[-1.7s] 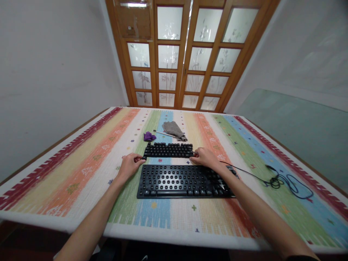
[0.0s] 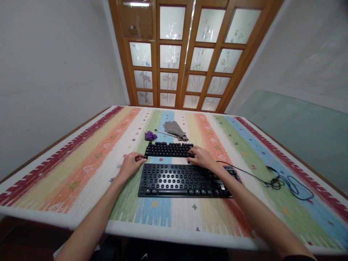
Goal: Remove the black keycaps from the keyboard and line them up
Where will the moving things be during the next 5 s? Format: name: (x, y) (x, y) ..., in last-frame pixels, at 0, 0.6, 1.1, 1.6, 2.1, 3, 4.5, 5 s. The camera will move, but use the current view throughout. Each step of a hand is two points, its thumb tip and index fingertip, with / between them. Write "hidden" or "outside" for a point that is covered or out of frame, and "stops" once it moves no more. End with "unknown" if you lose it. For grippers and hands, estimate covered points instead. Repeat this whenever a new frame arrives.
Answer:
keycap puller: (190, 161) (190, 160) (191, 161) (191, 162) (191, 161) (177, 159) (156, 180) (159, 181)
left hand: (145, 160)/(144, 158) (145, 160)/(144, 158) (146, 160)/(144, 158) (146, 160)/(144, 158) (145, 160)/(144, 158) (146, 160)/(144, 158) (149, 196)/(151, 186) (150, 196)/(152, 185)
right hand: (189, 158)/(189, 155) (190, 158)/(191, 154) (192, 158)/(192, 152) (191, 161)/(190, 154) (191, 160)/(192, 153) (174, 163)/(174, 164) (148, 184)/(149, 185) (153, 186)/(153, 186)

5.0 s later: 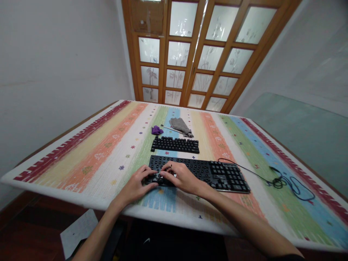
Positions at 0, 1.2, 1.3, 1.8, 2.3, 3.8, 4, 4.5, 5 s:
keycap puller: (167, 170) (157, 163) (157, 159) (163, 158) (175, 150) (178, 155) (177, 156) (173, 167) (172, 168)
small black keycap: hidden hidden hidden hidden (151, 161) (156, 149) stops
left hand: (157, 184)/(158, 175) (154, 184)/(154, 175) (154, 184)/(154, 175) (157, 179)/(156, 177) (156, 163)/(155, 162) (158, 151)/(158, 151) (157, 152)/(158, 150) (154, 155)/(154, 153) (154, 169)/(155, 163)
right hand: (161, 174)/(161, 174) (152, 165)/(156, 171) (153, 162)/(157, 169) (158, 161)/(159, 167) (169, 151)/(168, 158) (173, 157)/(173, 164) (172, 159)/(171, 166) (169, 170)/(167, 173) (167, 170)/(165, 174)

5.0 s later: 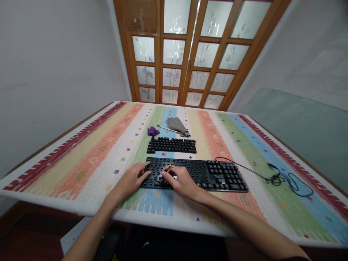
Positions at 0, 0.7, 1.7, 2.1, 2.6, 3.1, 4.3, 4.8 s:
keycap puller: (167, 170) (158, 177) (165, 157) (166, 159) (180, 155) (186, 156) stops
small black keycap: (157, 183) hidden (159, 176) (159, 175) (158, 153) stops
left hand: (150, 171)/(151, 165) (149, 172)/(152, 165) (151, 174)/(153, 166) (160, 179)/(157, 177) (158, 155)/(157, 155) stops
right hand: (162, 173)/(161, 177) (153, 182)/(156, 184) (160, 159)/(163, 167) (162, 163)/(164, 171) (174, 157)/(176, 166) (180, 158)/(182, 167) (181, 160)/(182, 168) (181, 161)/(183, 170)

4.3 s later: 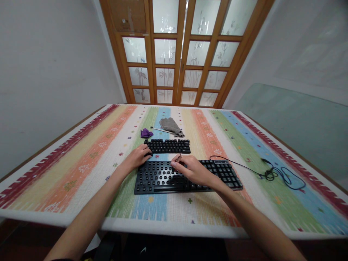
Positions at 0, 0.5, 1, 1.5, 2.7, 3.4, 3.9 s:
keycap puller: (178, 159) (178, 160) (179, 160) (184, 157) (175, 192) (174, 194) (178, 193)
left hand: (150, 156)/(151, 156) (150, 156)/(151, 156) (151, 156)/(152, 155) (150, 155)/(151, 153) (161, 189)/(162, 188) (160, 189)/(164, 186) (161, 188)/(161, 185)
right hand: (172, 164)/(174, 171) (172, 164)/(175, 173) (173, 165)/(175, 172) (180, 162)/(183, 170) (177, 190)/(178, 186) stops

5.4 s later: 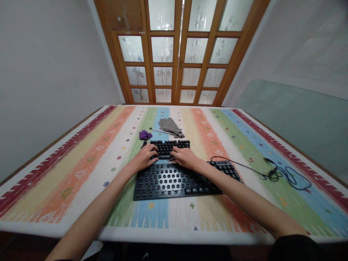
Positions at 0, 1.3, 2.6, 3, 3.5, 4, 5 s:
keycap puller: (173, 159) (190, 157) (206, 181) (205, 183) (192, 186) (189, 171) (204, 166)
small black keycap: (188, 191) (188, 191) (188, 191) (188, 191) (187, 189) (187, 186) (189, 182)
left hand: (158, 159)/(157, 158) (157, 163)/(159, 161) (185, 196)/(186, 191) (184, 195)/(187, 188) (183, 196)/(187, 191) (185, 196)/(187, 188) (192, 187)/(191, 181)
right hand: (175, 158)/(173, 157) (189, 158)/(186, 157) (200, 182)/(199, 183) (195, 185)/(198, 188) (183, 190)/(188, 194) (181, 173)/(187, 182) (194, 169)/(197, 178)

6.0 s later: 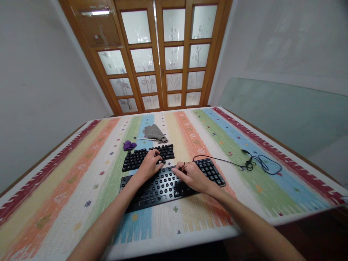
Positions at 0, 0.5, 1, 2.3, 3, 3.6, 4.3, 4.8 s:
keycap puller: (181, 167) (182, 168) (183, 170) (190, 178) (182, 188) (176, 177) (179, 167) (187, 160)
small black keycap: (176, 194) (176, 194) (176, 194) (176, 194) (175, 193) (175, 192) (173, 184) (170, 174)
left hand: (161, 164)/(162, 162) (162, 164)/(163, 162) (162, 163)/(162, 163) (163, 165)/(165, 163) (171, 200)/(173, 191) (171, 201)/(173, 190) (177, 192)/(175, 187) (171, 176)/(169, 175)
right hand: (172, 170)/(176, 178) (173, 170)/(177, 179) (173, 172)/(178, 181) (181, 181)/(186, 188) (173, 192)/(176, 197) (167, 179)/(175, 190) (170, 172)/(177, 182) (177, 161)/(180, 171)

